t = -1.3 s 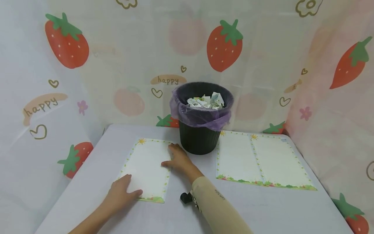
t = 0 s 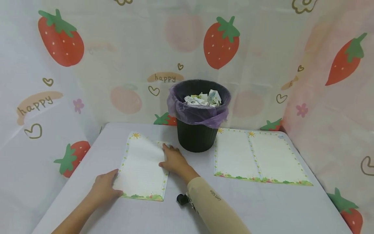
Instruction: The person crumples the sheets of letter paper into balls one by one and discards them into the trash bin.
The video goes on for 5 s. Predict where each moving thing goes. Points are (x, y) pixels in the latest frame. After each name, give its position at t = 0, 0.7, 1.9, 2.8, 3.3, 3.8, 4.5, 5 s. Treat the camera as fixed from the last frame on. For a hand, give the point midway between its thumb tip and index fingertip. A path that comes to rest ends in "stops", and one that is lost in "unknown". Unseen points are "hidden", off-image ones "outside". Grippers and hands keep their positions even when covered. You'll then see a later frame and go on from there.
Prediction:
letter paper with decorated border: (142, 166) (141, 167) (135, 154) (149, 147) (174, 146) (188, 147) (190, 144) (184, 147)
left hand: (123, 177) (125, 156) (113, 150) (121, 148) (143, 141) (161, 140) (172, 140) (173, 141)
right hand: (161, 151) (161, 152) (164, 139) (183, 136) (203, 136) (212, 135) (209, 136) (193, 149)

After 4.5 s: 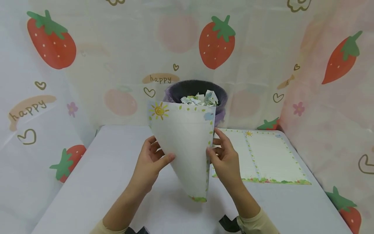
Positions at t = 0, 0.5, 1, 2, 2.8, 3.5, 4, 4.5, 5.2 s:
letter paper with decorated border: (187, 146) (181, 150) (180, 149) (186, 155) (188, 159) (184, 149) (186, 158) (193, 157) (193, 161)
left hand: (168, 143) (170, 143) (168, 142) (180, 153) (180, 161) (178, 154) (181, 158) (186, 163) (187, 160)
right hand: (207, 138) (190, 151) (191, 157) (190, 165) (190, 155) (188, 151) (185, 158) (195, 156) (194, 155)

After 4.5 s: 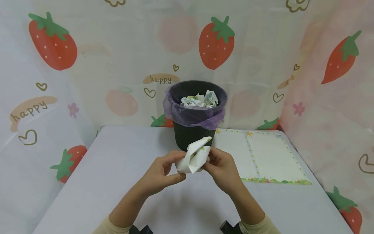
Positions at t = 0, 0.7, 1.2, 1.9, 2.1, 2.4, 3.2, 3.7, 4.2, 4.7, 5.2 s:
letter paper with decorated border: (193, 157) (193, 161) (183, 156) (191, 161) (193, 157) (193, 157) (190, 161) (180, 154) (184, 155) (188, 159) (189, 161)
left hand: (187, 163) (187, 160) (175, 158) (186, 159) (183, 155) (187, 155) (185, 158) (174, 153) (178, 155) (180, 161) (180, 162)
right hand: (195, 155) (194, 155) (190, 151) (188, 156) (193, 153) (196, 157) (192, 157) (189, 151) (185, 156) (186, 162) (189, 164)

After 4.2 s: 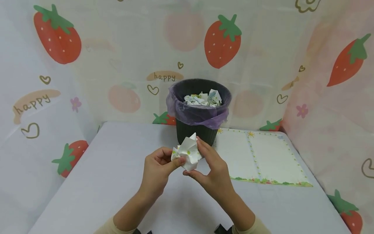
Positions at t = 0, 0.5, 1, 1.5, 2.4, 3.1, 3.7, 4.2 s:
letter paper with decorated border: (188, 153) (192, 158) (193, 160) (186, 151) (190, 157) (195, 155) (189, 156) (187, 155)
left hand: (181, 154) (184, 160) (183, 161) (179, 151) (182, 155) (190, 157) (186, 154) (184, 152)
right hand: (188, 154) (189, 161) (192, 163) (191, 153) (186, 156) stops

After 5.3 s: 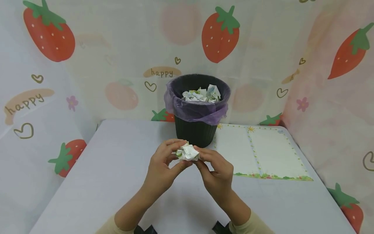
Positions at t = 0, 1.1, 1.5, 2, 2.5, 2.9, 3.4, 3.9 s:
letter paper with decorated border: (188, 153) (186, 154) (189, 152) (196, 147) (198, 146) (199, 145) (201, 143) (208, 135)
left hand: (187, 151) (185, 154) (187, 152) (179, 140) (168, 109) (170, 95) (176, 92) (180, 94)
right hand: (192, 154) (189, 156) (191, 153) (197, 149) (200, 147) (201, 147) (204, 145) (210, 137)

